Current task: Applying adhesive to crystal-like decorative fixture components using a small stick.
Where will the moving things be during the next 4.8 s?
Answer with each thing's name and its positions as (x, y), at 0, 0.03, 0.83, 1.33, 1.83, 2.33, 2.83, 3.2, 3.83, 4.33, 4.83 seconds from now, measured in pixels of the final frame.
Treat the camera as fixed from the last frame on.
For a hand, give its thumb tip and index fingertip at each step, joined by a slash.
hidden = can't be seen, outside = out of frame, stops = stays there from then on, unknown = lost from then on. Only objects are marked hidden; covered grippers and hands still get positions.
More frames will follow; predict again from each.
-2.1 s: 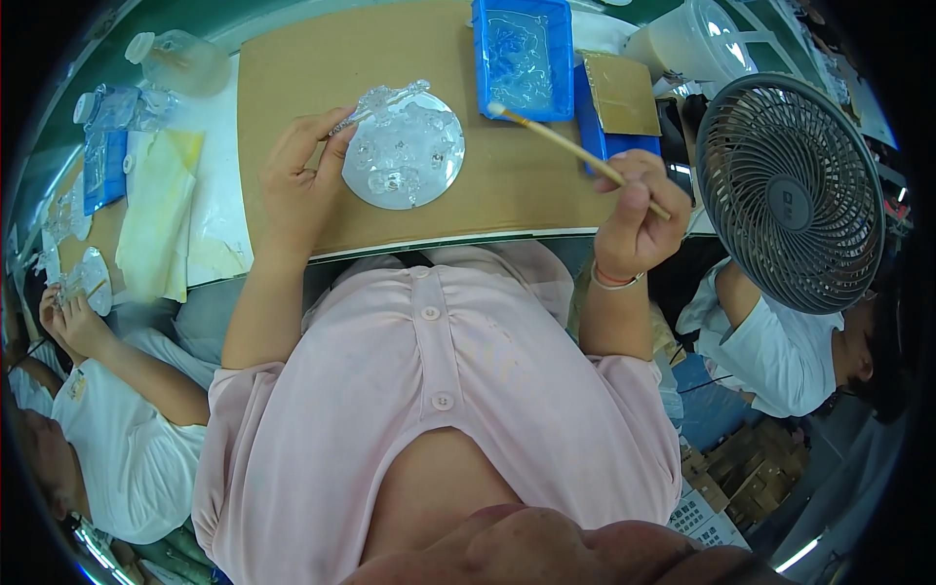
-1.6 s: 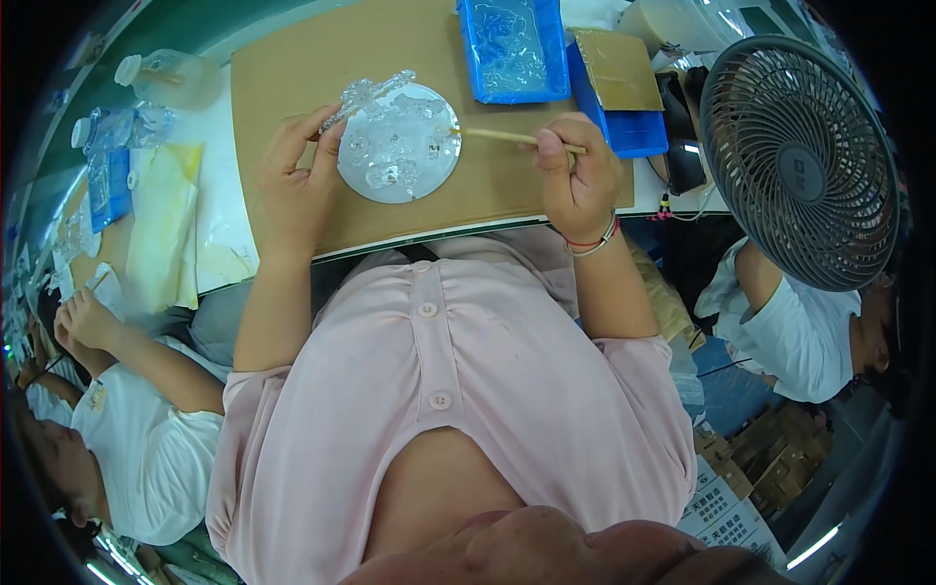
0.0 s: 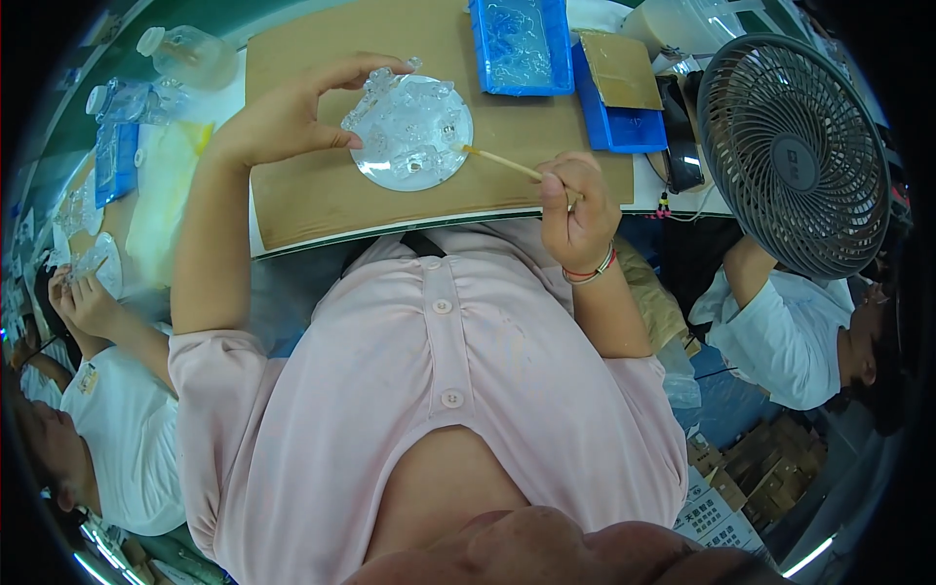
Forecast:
wooden glue brush: (519, 168) (519, 169) (523, 161) (523, 157) (506, 177) (505, 193) (558, 61) (543, 61) (494, 161) (509, 156) (506, 150)
left hand: (356, 145)/(400, 61) (352, 146)/(401, 66) (391, 192)/(374, 108) (405, 189)/(372, 112) (414, 183)/(373, 114) (411, 186)/(370, 108) (414, 162)/(355, 85) (405, 161)/(341, 84) (403, 158)/(341, 80) (371, 131)/(359, 93) (366, 143)/(357, 111)
right hand: (540, 181)/(543, 181) (541, 179)/(545, 179) (552, 157)/(553, 157) (548, 164)/(548, 164) (535, 180)/(535, 183) (533, 204)/(534, 202) (579, 64)/(590, 64) (569, 60)/(577, 61) (514, 165)/(519, 165) (529, 160)/(533, 163) (533, 151)/(540, 151)

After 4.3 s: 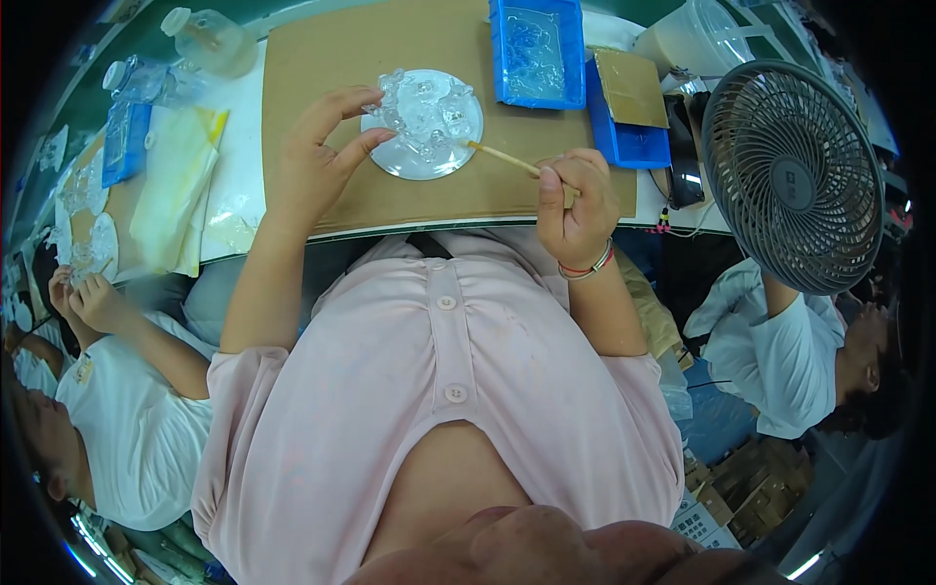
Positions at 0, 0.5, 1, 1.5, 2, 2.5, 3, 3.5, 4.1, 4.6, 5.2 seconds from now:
wooden glue brush: (522, 165) (519, 159) (502, 182) (507, 177) (593, 91) (569, 60) (529, 139) (519, 154) (526, 130) (514, 177) (525, 182)
crystal ornament on round mirror base: (421, 123) (409, 130) (404, 135) (400, 136) (399, 144) (417, 126) (427, 131) (434, 137) (429, 142) (425, 152) (421, 156)
left hand: (388, 132)/(378, 94) (382, 144)/(376, 112) (407, 158)/(390, 143) (383, 168)/(374, 108) (375, 165)/(378, 142) (407, 150)/(403, 134) (408, 168)/(409, 150) (391, 171)/(390, 152) (401, 174)/(400, 157) (408, 175)/(407, 159) (417, 177)/(416, 162)
right hand: (541, 170)/(544, 173) (545, 161)/(552, 162) (528, 181)/(532, 183) (536, 184)/(539, 184) (630, 105)/(630, 106) (595, 57)/(604, 62) (554, 134)/(560, 134) (531, 140)/(539, 140) (545, 124)/(551, 128) (533, 164)/(540, 164) (552, 178)/(553, 178)

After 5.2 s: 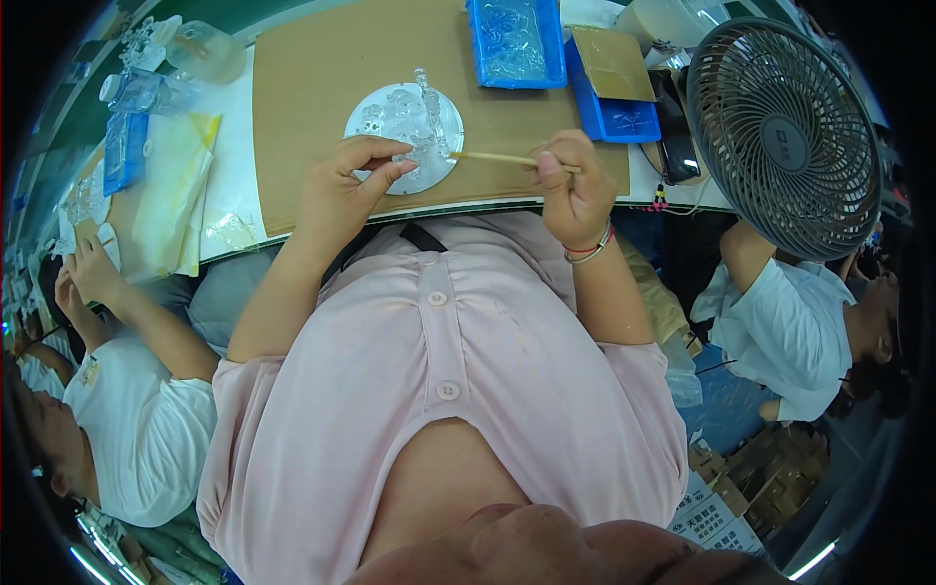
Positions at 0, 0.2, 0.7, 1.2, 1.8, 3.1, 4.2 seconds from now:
wooden glue brush: (512, 159) (513, 134) (495, 180) (517, 144) (566, 156) (595, 147) (536, 13)
crystal ornament on round mirror base: (405, 137) (404, 134) (399, 131) (406, 122) outside outside outside
crystal ornament on round mirror base: (148, 44) (148, 44) (148, 44) (148, 44) (148, 44) (148, 44) (351, 122)
left hand: (406, 163)/(404, 149) (405, 166)/(407, 148) (410, 169)/(410, 150) (412, 169)/(411, 150) outside (400, 15)/(360, 8) (344, 91)/(343, 63)
right hand: (539, 154)/(540, 154) (541, 137)/(541, 140) (520, 181)/(524, 184) (538, 143)/(540, 145) (642, 182)/(633, 181) (653, 180)/(649, 173) (560, 20)/(565, 15)

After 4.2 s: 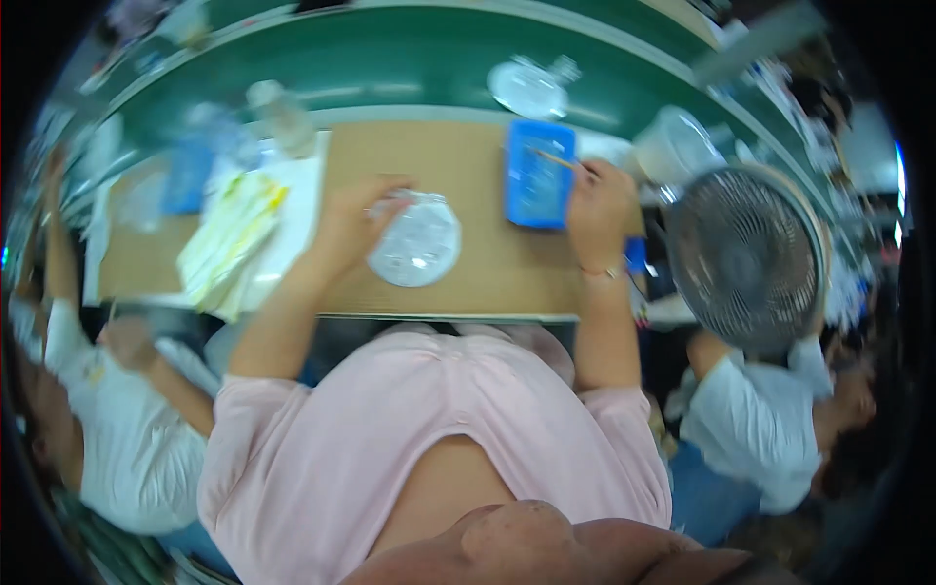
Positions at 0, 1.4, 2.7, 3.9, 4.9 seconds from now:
wooden glue brush: (563, 162) (587, 181) (530, 280) (483, 246) (452, 270)
crystal ornament on round mirror base: (414, 237) (436, 244) hidden (447, 245) (442, 246)
left hand: (406, 203)/(410, 178) (406, 217)/(403, 204) unknown
right hand: (581, 171)/(585, 165) (606, 181)/(611, 181) (560, 279)/(559, 281) (507, 261)/(510, 259) (471, 292)/(470, 288)

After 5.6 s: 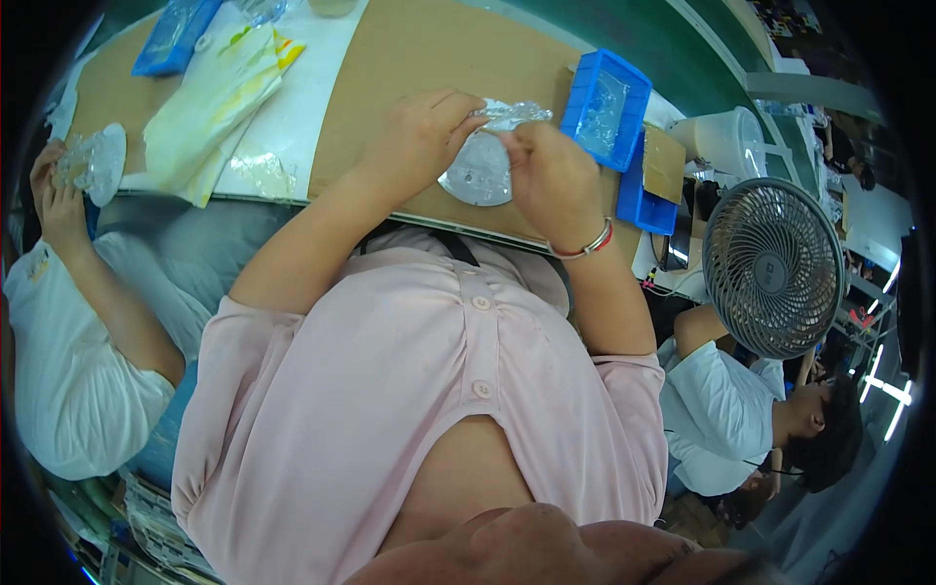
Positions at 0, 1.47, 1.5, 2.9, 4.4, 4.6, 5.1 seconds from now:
wooden glue brush: (497, 133) (585, 192) (586, 193) (609, 195) (569, 206) (565, 212) (572, 205)
crystal ornament on round mirror base: (483, 155) (496, 155) (495, 154) (493, 130) (496, 148) stops
left hand: (481, 120)/(475, 109) (470, 119)/(469, 105) (469, 119)/(469, 104) (456, 98)/(448, 81) (450, 152)/(472, 84) (446, 153)/(505, 86) (461, 181)/(501, 105)
right hand: (497, 143)/(512, 142) (608, 191)/(606, 191) (607, 194)/(605, 194) (632, 211)/(632, 204) (586, 214)/(587, 211) (582, 218)/(584, 218) (587, 214)/(586, 210)

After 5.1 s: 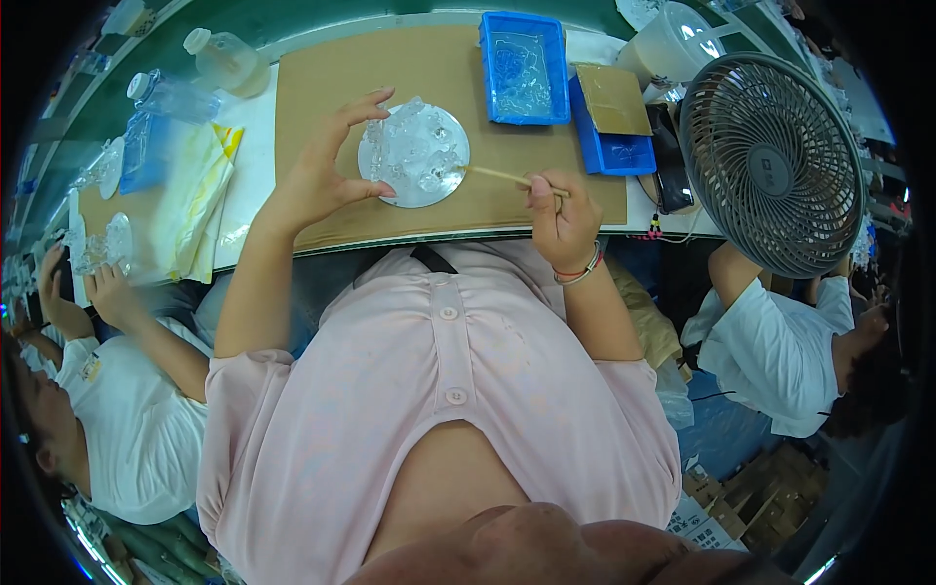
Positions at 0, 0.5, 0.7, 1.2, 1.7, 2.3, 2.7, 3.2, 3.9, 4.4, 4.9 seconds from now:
wooden glue brush: (512, 178) (518, 162) (513, 160) (473, 202) (497, 200) (494, 192) (574, 109) (566, 143) (495, 187) (511, 174) (502, 184)
left hand: (392, 197)/(390, 116) (403, 195)/(383, 122) (406, 198)/(382, 123) (419, 199)/(376, 126) (418, 201)/(386, 140) (370, 172)/(361, 134) (385, 179)/(374, 162) (384, 184)/(364, 137) (390, 181)/(375, 139) (389, 182)/(371, 136) (393, 184)/(369, 129)
right hand: (531, 181)/(531, 178) (534, 161)/(537, 159) (536, 164)/(538, 162) (491, 217)/(497, 215) (521, 213)/(523, 215) (513, 205)/(517, 202) (604, 118)/(603, 118) (604, 156)/(606, 154) (509, 189)/(514, 188) (526, 175)/(532, 174) (518, 179)/(522, 179)

